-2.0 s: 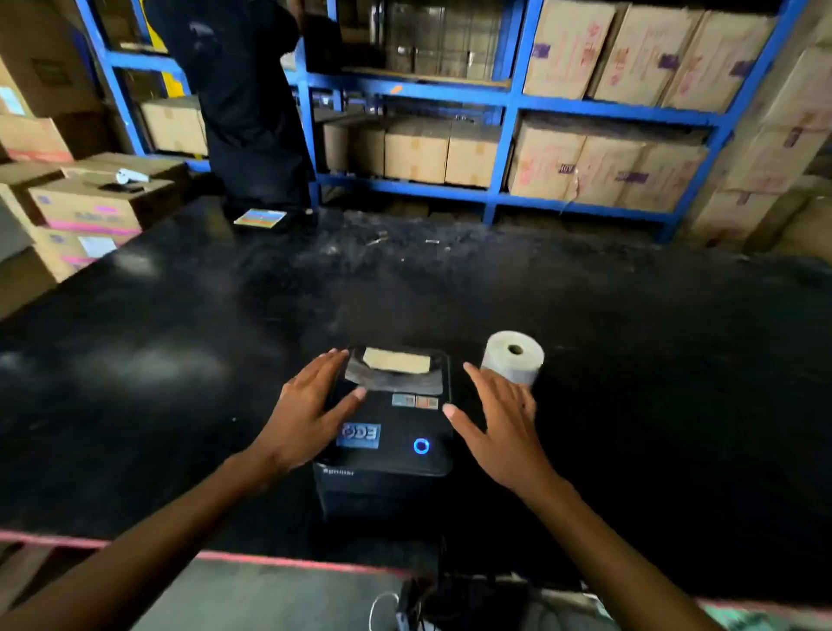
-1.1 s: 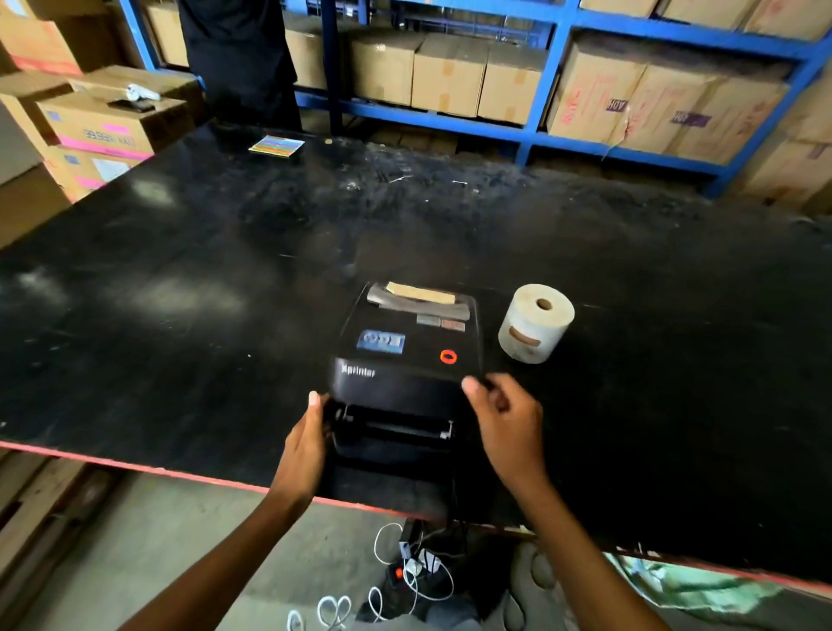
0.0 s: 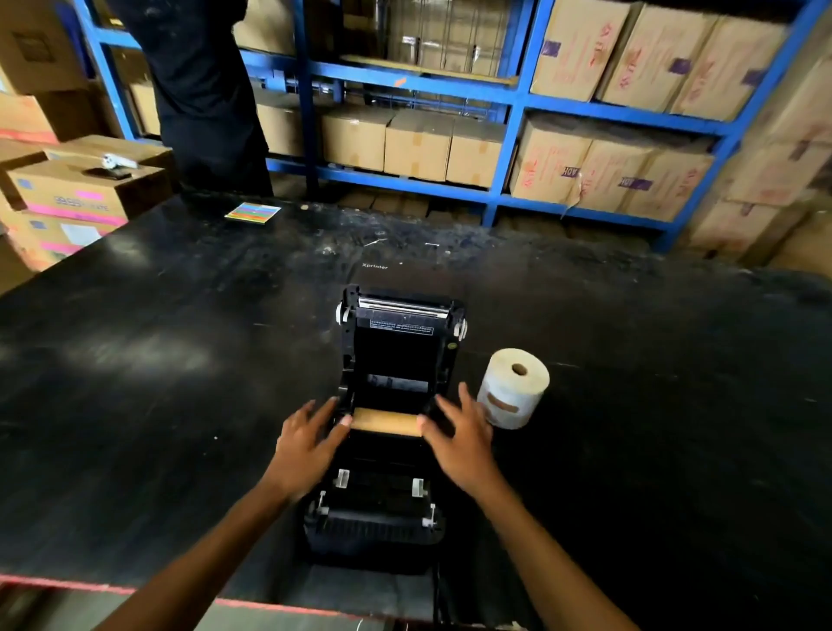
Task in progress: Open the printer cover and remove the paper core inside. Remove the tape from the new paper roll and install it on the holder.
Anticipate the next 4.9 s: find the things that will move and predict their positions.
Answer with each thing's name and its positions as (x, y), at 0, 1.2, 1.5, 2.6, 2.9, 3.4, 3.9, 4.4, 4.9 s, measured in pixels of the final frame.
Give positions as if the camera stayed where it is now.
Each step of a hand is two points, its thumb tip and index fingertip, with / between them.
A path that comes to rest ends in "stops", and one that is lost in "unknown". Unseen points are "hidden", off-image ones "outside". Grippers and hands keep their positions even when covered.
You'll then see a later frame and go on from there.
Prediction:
brown cardboard paper core: (386, 422) (630, 473) (624, 479) (551, 488) stops
white paper roll: (512, 388) (512, 388) (512, 388) (512, 388) (512, 388) (514, 383) (563, 396) (583, 396) (599, 409)
black roll holder spindle: (424, 424) (676, 489) (670, 488) (569, 513) stops
black holder end plate: (348, 418) (534, 438) stops
tan tape strip: (502, 403) (502, 403) (502, 403) (502, 403) (502, 403) (531, 395) (566, 386) (604, 405) (620, 409)
left hand: (346, 421)/(334, 399) (532, 456)/(529, 435) (526, 450)/(527, 439) (537, 508)/(524, 487) (509, 432)/(498, 430) (477, 382)/(484, 399) (550, 374)/(552, 391) (590, 389)/(576, 394) (593, 388)/(590, 406)
right hand: (420, 419)/(433, 396) (674, 487)/(679, 472) (668, 487)/(668, 472) (596, 497)/(593, 487) (587, 423)/(585, 412) (506, 401)/(511, 373) (582, 387)/(572, 391) (601, 396)/(597, 381) (601, 428)/(604, 384)

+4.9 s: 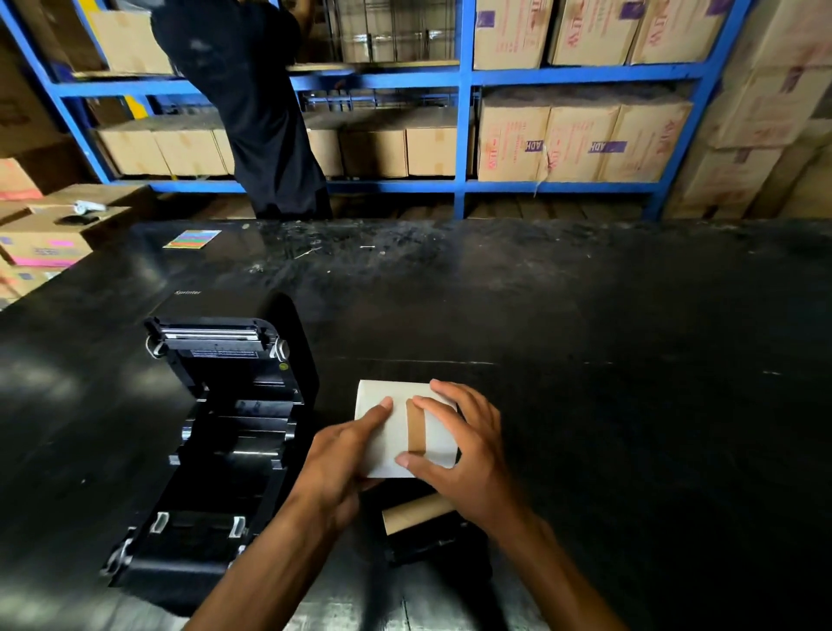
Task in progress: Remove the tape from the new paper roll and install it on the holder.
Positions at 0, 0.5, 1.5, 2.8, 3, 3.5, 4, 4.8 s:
white paper roll: (404, 428) (401, 437) (377, 451) (377, 464) (386, 461) (402, 448) (418, 431) (460, 420)
black roll holder spindle: (429, 541) (429, 541) (429, 541) (509, 439) (485, 442) (461, 446) (463, 394) (413, 412)
black holder end plate: (404, 455) (404, 455) (404, 455) (404, 455) (404, 455) hidden hidden (389, 472)
tan tape strip: (416, 428) (414, 423) (516, 492) (526, 526) stops
left hand: (396, 405)/(407, 423) (392, 408)/(398, 425) (361, 429)/(367, 443) (347, 445)/(354, 445) (351, 444)/(362, 440) (376, 432)/(376, 436) (397, 409)/(393, 410) (397, 467)/(392, 447)
right hand: (400, 451)/(415, 398) (416, 437)/(424, 439) (518, 497)/(523, 505) (544, 443)/(546, 452) (521, 444)/(520, 451) (456, 449)/(452, 429) (446, 389)/(454, 380) (484, 385)/(475, 398)

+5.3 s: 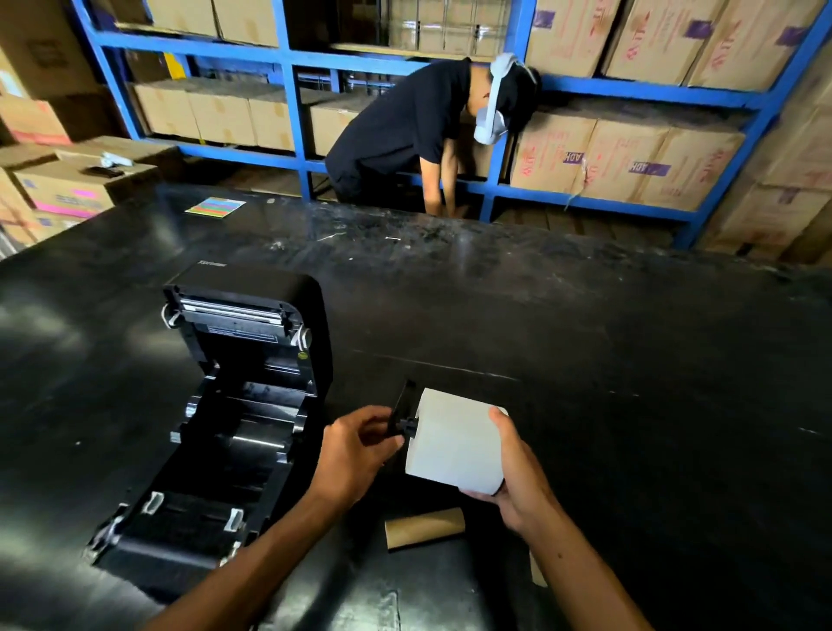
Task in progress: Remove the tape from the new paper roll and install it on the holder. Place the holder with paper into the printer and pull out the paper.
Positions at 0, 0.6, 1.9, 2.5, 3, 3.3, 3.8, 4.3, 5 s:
white paper roll: (456, 441) (417, 449) (192, 435) (216, 428) (218, 440) (213, 440) (212, 445) stops
black holder end plate: (400, 412) (363, 422) hidden hidden hidden hidden hidden hidden hidden
left hand: (400, 441)/(397, 419) (350, 471)/(351, 422) (151, 414)/(175, 428) (181, 421)/(197, 415) (179, 451)/(197, 429) (174, 456)/(179, 449) (168, 472)/(158, 472) (165, 480)/(144, 480) (167, 478)/(147, 470)
right hand: (488, 409)/(473, 421) (449, 412)/(429, 419) (219, 408)/(255, 380) (242, 418)/(284, 391) (233, 447)/(281, 409) (233, 457)/(243, 474) (235, 484)/(233, 505) (240, 500)/(235, 506) (235, 496)/(233, 501)

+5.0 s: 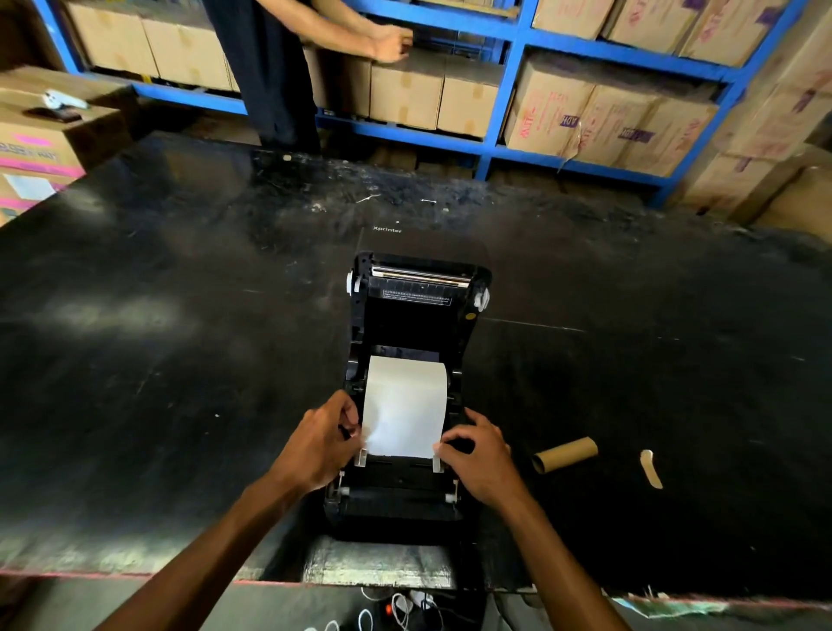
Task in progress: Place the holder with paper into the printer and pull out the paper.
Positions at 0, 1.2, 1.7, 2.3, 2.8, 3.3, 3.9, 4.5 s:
white paper roll: (404, 403) (407, 402) (405, 402) (402, 401) (398, 400) (398, 401) (398, 408) (398, 421)
right hand: (432, 444)/(432, 448) (431, 445)/(435, 459) (432, 442)/(434, 450) (432, 443)/(432, 451) (429, 441)/(430, 451) (432, 441)/(432, 452) (432, 438)/(433, 449) (414, 512)/(421, 482)

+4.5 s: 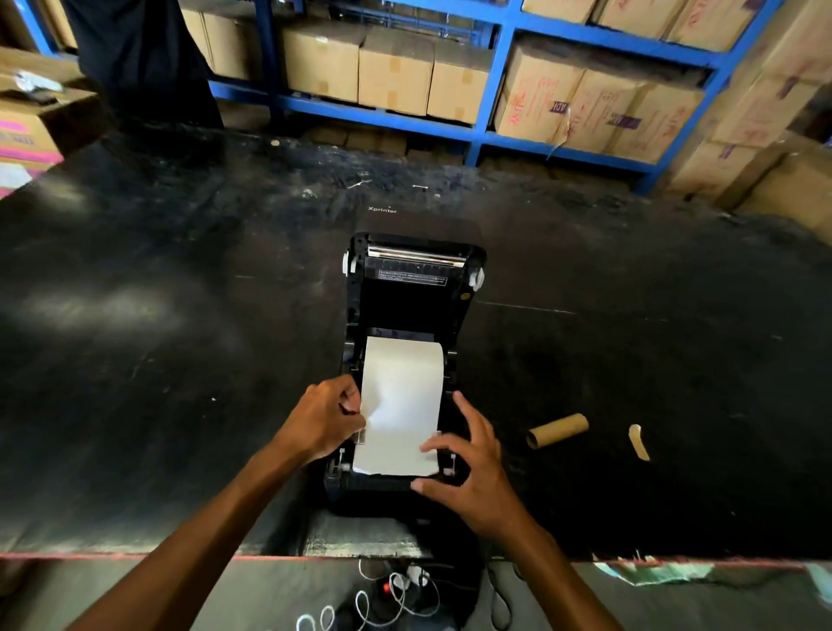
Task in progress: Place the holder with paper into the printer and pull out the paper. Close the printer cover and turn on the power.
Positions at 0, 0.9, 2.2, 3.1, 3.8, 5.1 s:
black label printer cover: (411, 271) (411, 271) (411, 271) (412, 365) (404, 392) (403, 394)
white paper roll: (400, 389) (433, 423) (442, 478) (442, 478) hidden hidden
left hand: (356, 421)/(353, 414) (373, 479)/(376, 480) (317, 480)/(324, 491) (291, 431)/(292, 433) (330, 443)/(306, 435) (321, 452)/(339, 480)
right hand: (413, 484)/(420, 456) (432, 479)/(425, 484) (448, 436)/(444, 427) (436, 423)/(450, 371) (449, 455)/(470, 410) (449, 462)/(451, 426)

